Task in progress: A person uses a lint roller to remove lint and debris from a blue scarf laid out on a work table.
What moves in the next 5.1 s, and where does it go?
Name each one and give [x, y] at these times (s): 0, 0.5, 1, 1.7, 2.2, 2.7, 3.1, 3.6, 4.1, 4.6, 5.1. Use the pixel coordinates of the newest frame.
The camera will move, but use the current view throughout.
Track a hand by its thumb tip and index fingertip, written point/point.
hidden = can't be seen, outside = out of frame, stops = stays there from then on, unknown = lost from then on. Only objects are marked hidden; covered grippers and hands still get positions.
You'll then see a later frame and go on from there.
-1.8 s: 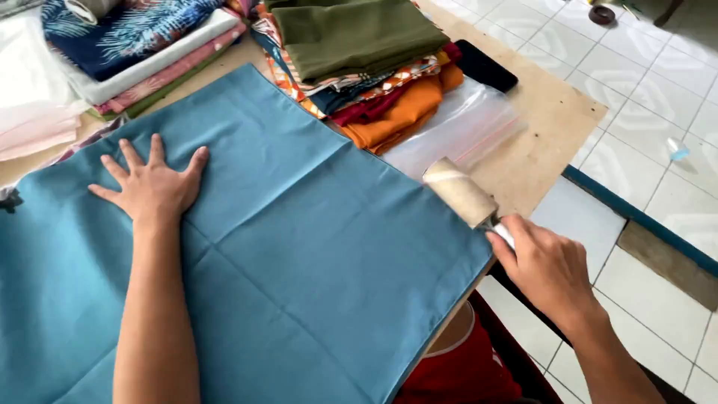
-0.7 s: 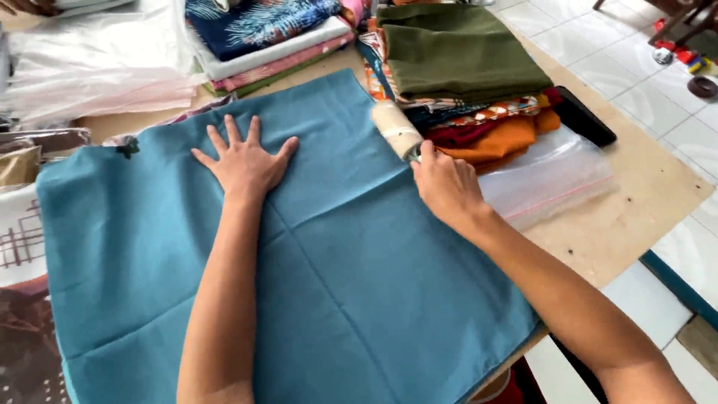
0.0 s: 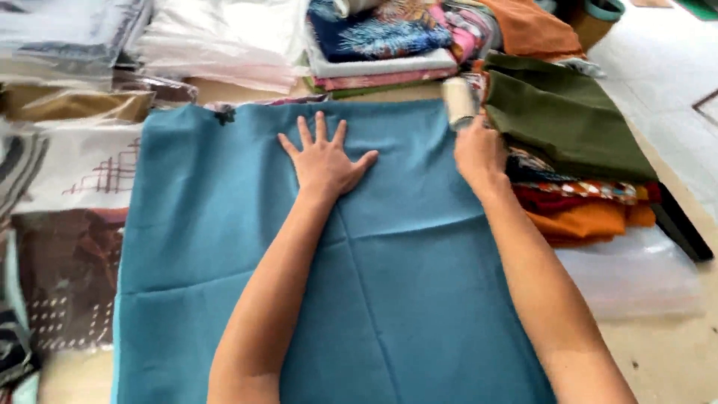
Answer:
lint roller: [459, 102] [330, 84] [148, 117] [107, 125] [111, 171] [84, 223] [76, 268] [81, 286] [126, 283] [74, 303] [108, 324]
left hand: [376, 155]/[344, 126] [362, 113]/[361, 135] [162, 156]/[149, 165] [125, 167]/[108, 174] [124, 228]/[94, 220] [100, 275]/[77, 287] [91, 322]/[75, 341] [93, 338]/[77, 357] [136, 341]/[114, 352] [100, 360]/[61, 380] [113, 386]/[89, 396]
right hand: [463, 132]/[477, 123] [381, 140]/[359, 134] [412, 155]/[415, 131] stops

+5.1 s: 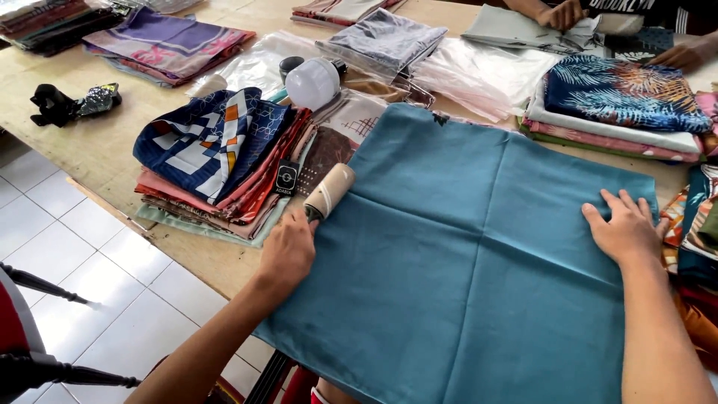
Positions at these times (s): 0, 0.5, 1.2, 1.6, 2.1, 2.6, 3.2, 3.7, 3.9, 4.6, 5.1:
lint roller: [330, 191] [337, 203] [331, 216] [299, 218] [304, 243] [310, 263] [273, 260] [267, 286] [247, 286] [292, 317] [295, 277]
left hand: [315, 221]/[302, 221] [320, 235]/[307, 237] [314, 250]/[300, 254] [289, 253]/[272, 249] [289, 284]/[275, 285] [295, 309]/[278, 315] [260, 302]/[243, 314] [250, 330]/[241, 348] [229, 333]/[214, 348] [265, 366]/[257, 357] [272, 324]/[258, 331]

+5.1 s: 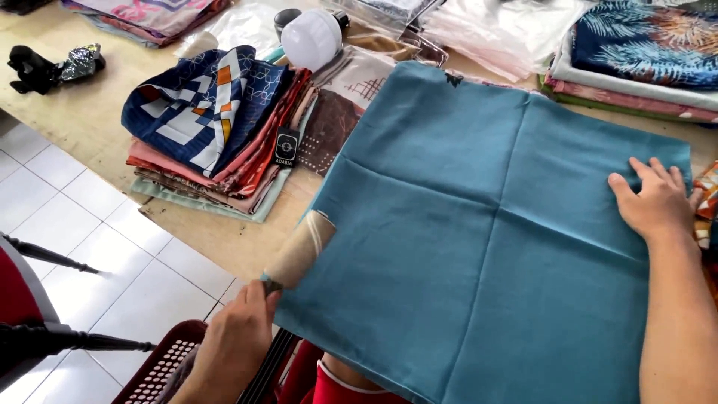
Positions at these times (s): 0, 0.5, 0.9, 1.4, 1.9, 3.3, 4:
lint roller: [300, 251] [321, 190] [334, 101] [409, 70] [438, 72] [570, 84] [642, 134]
left hand: [277, 299]/[263, 306] [306, 226]/[292, 235] [329, 147]/[333, 162] [421, 115]/[423, 111] [406, 152]/[400, 127] stops
right hand: [613, 174]/[635, 162] [615, 174]/[635, 162] [615, 146]/[614, 130] [427, 117]/[425, 109] [466, 89]/[468, 76] [599, 106]/[609, 88] [692, 141]/[687, 126]

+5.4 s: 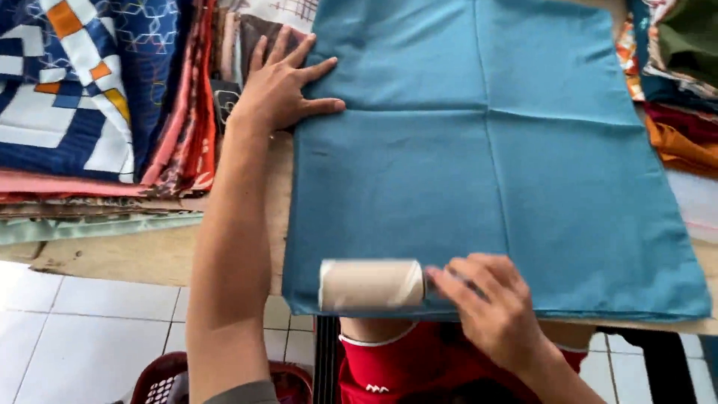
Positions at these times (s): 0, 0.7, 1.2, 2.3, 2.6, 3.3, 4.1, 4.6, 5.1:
lint roller: [372, 285] [504, 317] [563, 317] [643, 285] [655, 280] [704, 162] [616, 47] [624, 19] [566, 35]
right hand: [454, 282]/[434, 272] [561, 308]/[557, 292] [632, 300]/[608, 294] unknown

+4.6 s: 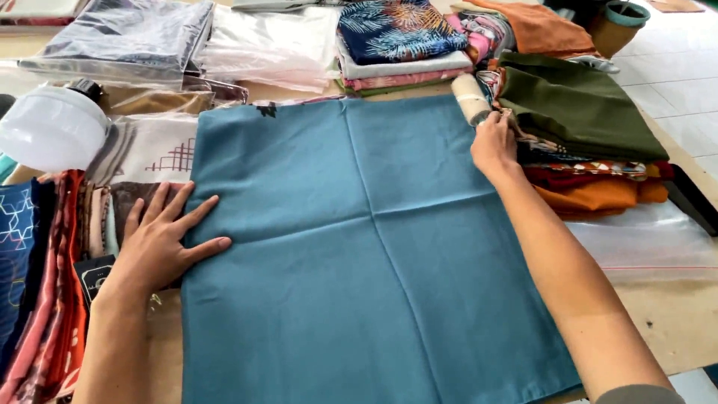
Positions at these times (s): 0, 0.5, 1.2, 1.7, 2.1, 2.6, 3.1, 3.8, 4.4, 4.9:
lint roller: [471, 100] [425, 126] [440, 187] [563, 129] [583, 114] [575, 110] [588, 117] stops
left hand: [224, 243]/[216, 197] [223, 240]/[214, 196] [223, 241]/[209, 195] [223, 241]/[207, 194] [225, 242]/[206, 194] [223, 241]/[199, 192] outside/[407, 345] outside outside/[379, 394] outside/[168, 391]
right hand: [479, 128]/[493, 118] [462, 153]/[462, 141] [446, 221]/[468, 208] [570, 165]/[597, 171] [579, 157]/[595, 145] [572, 187]/[599, 153] [589, 201]/[605, 170] [461, 401]/[445, 388] [569, 381]/[559, 326] [594, 325]/[604, 285]

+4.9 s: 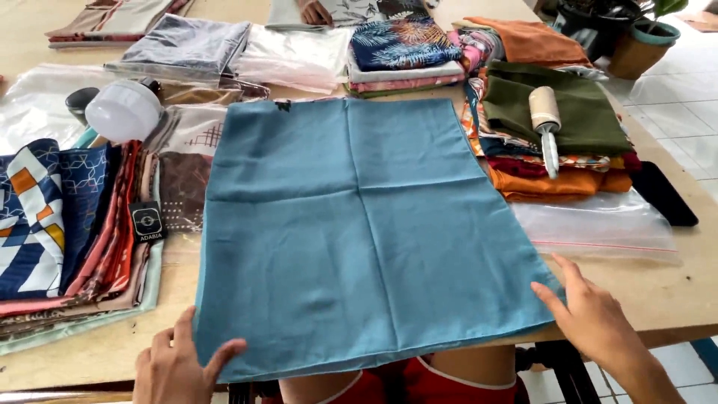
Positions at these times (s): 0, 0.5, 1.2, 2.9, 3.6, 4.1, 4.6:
blue scarf with floral print: [361, 200] [361, 200] [363, 202] hidden hidden hidden [374, 303]
left hand: [240, 342]/[187, 308] [234, 319]/[202, 290] [230, 305]/[240, 294] unknown
right hand: [537, 285]/[555, 256] [540, 288]/[542, 255] [538, 277]/[512, 279] unknown

